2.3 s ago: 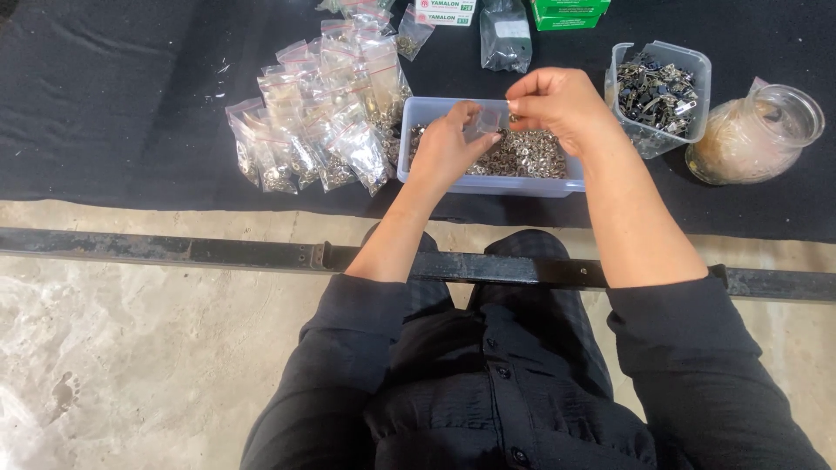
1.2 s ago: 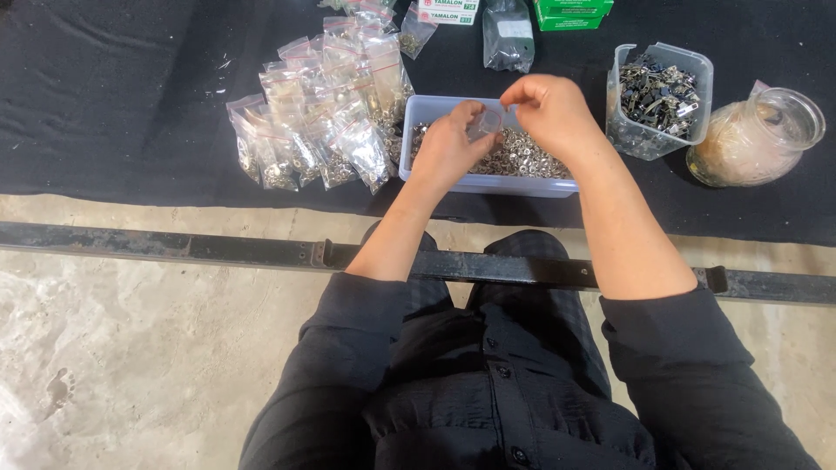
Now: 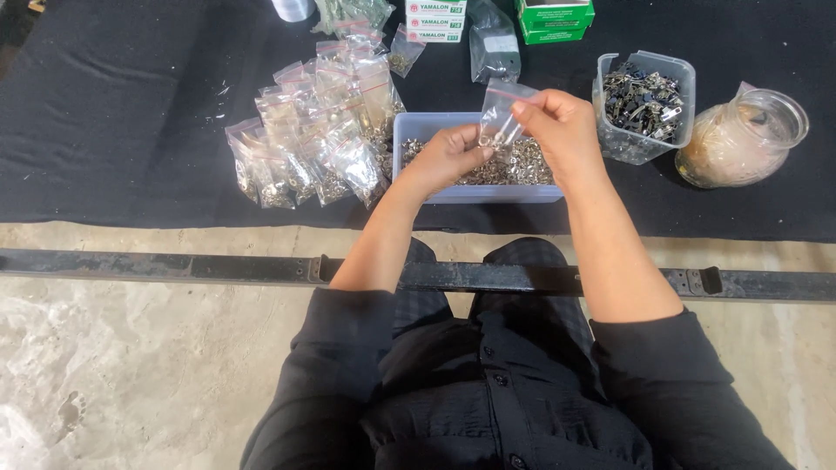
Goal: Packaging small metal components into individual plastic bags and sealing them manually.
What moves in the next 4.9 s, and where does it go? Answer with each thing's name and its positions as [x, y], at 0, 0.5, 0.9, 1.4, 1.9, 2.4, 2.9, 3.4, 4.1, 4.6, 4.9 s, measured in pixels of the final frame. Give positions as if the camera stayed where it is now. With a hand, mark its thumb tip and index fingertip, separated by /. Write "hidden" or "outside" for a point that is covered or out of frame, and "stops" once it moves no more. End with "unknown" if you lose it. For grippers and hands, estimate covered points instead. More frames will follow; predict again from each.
small clear zip bag: [503, 115] [500, 188] [500, 204] [488, 220] [496, 297] [454, 235] [431, 111] [428, 113] [451, 131] [456, 139] [458, 141]
small gold metal piece: hidden [445, 158] [445, 158] [445, 158] [445, 158] [445, 158] hidden hidden [497, 134] [463, 133] hidden
left hand: [494, 151]/[502, 138] [519, 220]/[522, 212] [481, 203]/[507, 188] [493, 211]/[489, 208] [493, 301]/[516, 278] [467, 244]/[483, 208] [444, 122]/[432, 93] [443, 123]/[429, 96] [467, 150]/[454, 117] [467, 156]/[463, 125] [469, 156]/[462, 129]
right hand: [510, 104]/[513, 111] [504, 177]/[510, 183] [514, 195]/[509, 195] [507, 225]/[511, 194] [505, 283]/[502, 282] [533, 188]/[521, 176] [485, 162]/[479, 148] [445, 165]/[452, 159] [499, 141]/[499, 135] [473, 125]/[468, 123] [471, 125]/[465, 126]

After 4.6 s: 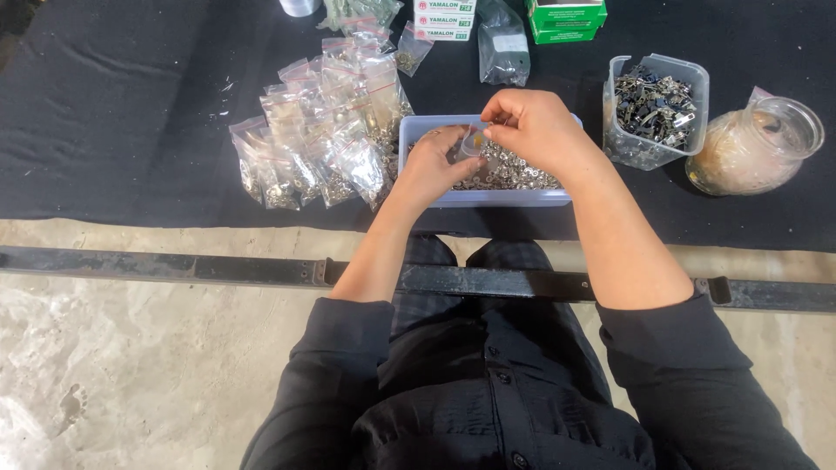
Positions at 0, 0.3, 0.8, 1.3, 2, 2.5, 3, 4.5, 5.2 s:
small clear zip bag: [469, 145] [471, 146] [484, 148] [486, 132] [475, 164] [416, 111] [388, 98] [396, 95] [387, 104]
left hand: [480, 161]/[475, 129] [482, 162]/[474, 133] [491, 169]/[483, 128] [475, 163]/[478, 154] [476, 145]/[482, 149] [398, 88]/[428, 92] [376, 80]/[388, 87] [375, 92]/[385, 71] [372, 104]/[367, 73]
right hand: [488, 131]/[483, 129] [486, 131]/[479, 132] [493, 144]/[491, 144] [496, 132]/[495, 132] [489, 140]/[487, 142] [511, 172]/[511, 158] [524, 205]/[525, 197] stops

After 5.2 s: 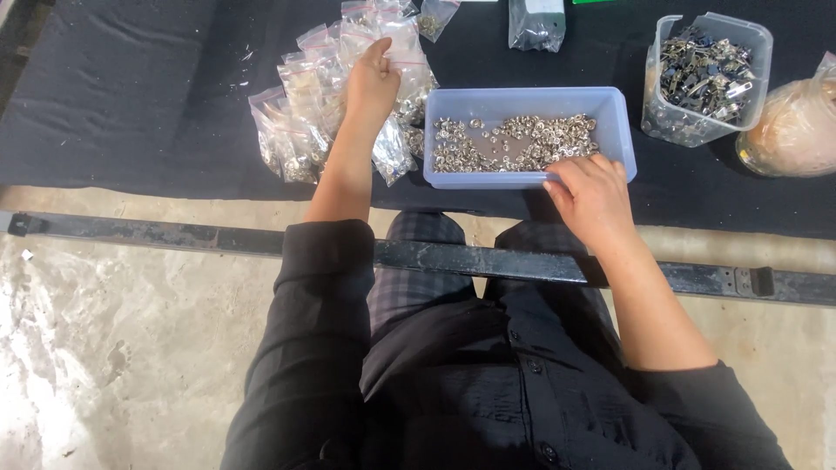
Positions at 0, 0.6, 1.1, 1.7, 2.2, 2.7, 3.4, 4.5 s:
small clear zip bag: hidden hidden hidden hidden outside [561, 172] [537, 190] [519, 222]
left hand: [391, 73]/[386, 39] [470, 198]/[476, 165] [409, 199]/[401, 167] [414, 201]/[407, 168] [417, 196]/[409, 162] [528, 223]/[519, 174] [516, 213]/[515, 216] [516, 226]/[515, 215]
right hand: [548, 184]/[551, 176] [554, 158]/[570, 178] [703, 84]/[692, 79] outside/[826, 120] outside [581, 146]/[565, 172] [555, 171]/[534, 182] [538, 211]/[533, 223]

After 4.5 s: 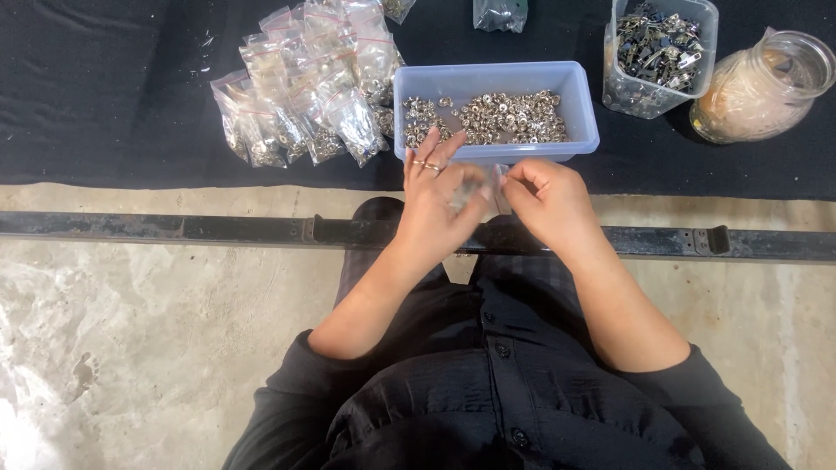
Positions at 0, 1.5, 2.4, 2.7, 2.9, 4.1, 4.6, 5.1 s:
small clear zip bag: [489, 191] [472, 207] [470, 61] [470, 77] [473, 81] [471, 82] [472, 84] [460, 75]
left hand: [486, 194]/[484, 184] [481, 199]/[479, 170] [494, 75]/[477, 33] [489, 93]/[468, 45] [495, 100]/[474, 50] [495, 98]/[478, 63] [496, 100]/[478, 63] [485, 87]/[470, 57]
right hand: [507, 179]/[503, 192] [472, 207]/[464, 200] [520, 132]/[509, 118] [527, 108]/[518, 102] [522, 102]/[520, 91] [481, 49]/[475, 37] [482, 53]/[471, 43] [511, 67]/[496, 65]

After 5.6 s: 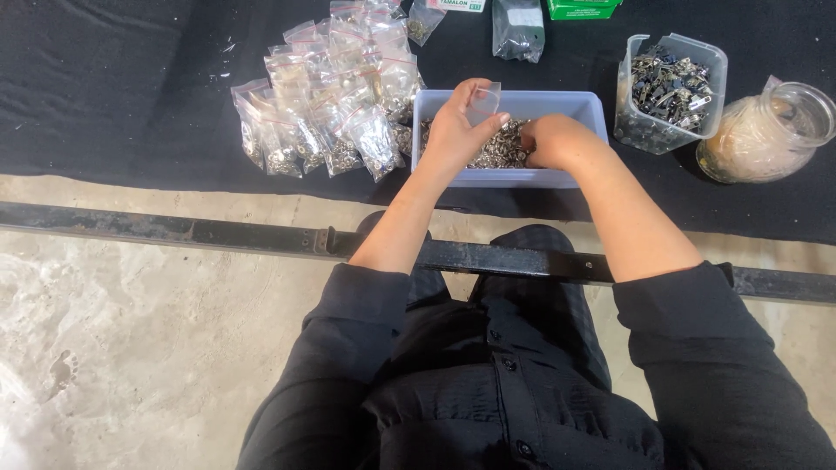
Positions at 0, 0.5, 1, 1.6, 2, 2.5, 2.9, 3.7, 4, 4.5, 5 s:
small clear zip bag: [482, 103] [485, 104] [486, 107] [502, 120] [499, 117] [496, 121] [535, 106] [543, 164] [526, 198] [409, 173] [340, 143]
left hand: [504, 116]/[490, 86] [506, 119]/[492, 88] [508, 123]/[495, 91] [520, 138]/[505, 106] [520, 138]/[505, 110] [518, 135]/[514, 113] [523, 136]/[535, 110] [540, 199]/[543, 180] [533, 211]/[543, 183] [380, 171]/[393, 173] [335, 139]/[337, 136]
right hand: [529, 163]/[523, 152] [535, 165]/[526, 154] [542, 149]/[539, 140] [521, 100]/[518, 93] [521, 103]/[508, 97] [550, 121]/[504, 119] [537, 101]/[540, 104] [562, 146]/[559, 149] [542, 192]/[545, 195] [574, 223]/[567, 207] [642, 226]/[633, 220]

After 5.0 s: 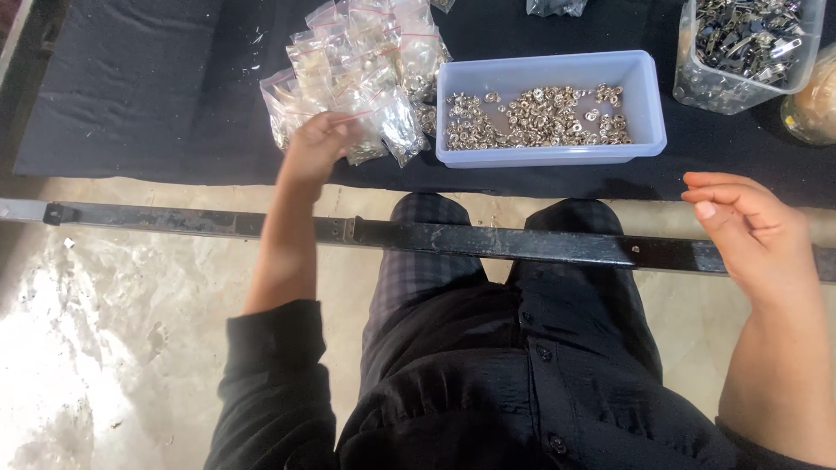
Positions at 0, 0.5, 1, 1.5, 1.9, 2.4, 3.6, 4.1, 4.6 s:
small clear zip bag: hidden hidden hidden hidden hidden hidden outside [567, 190] [539, 189]
left hand: [353, 127]/[357, 123] [367, 158]/[311, 107] [364, 154]/[333, 96] [369, 155]/[325, 100] [409, 146]/[374, 83] [411, 147]/[364, 86] [434, 170]/[389, 124] [581, 214]/[586, 136] [561, 213]/[559, 157]
right hand: [700, 205]/[689, 198] [688, 210]/[676, 204] [678, 221]/[667, 215] [675, 229]/[664, 224] [656, 235]/[643, 227] [819, 144]/[827, 128] outside [567, 161]/[563, 172] [579, 176]/[572, 176]

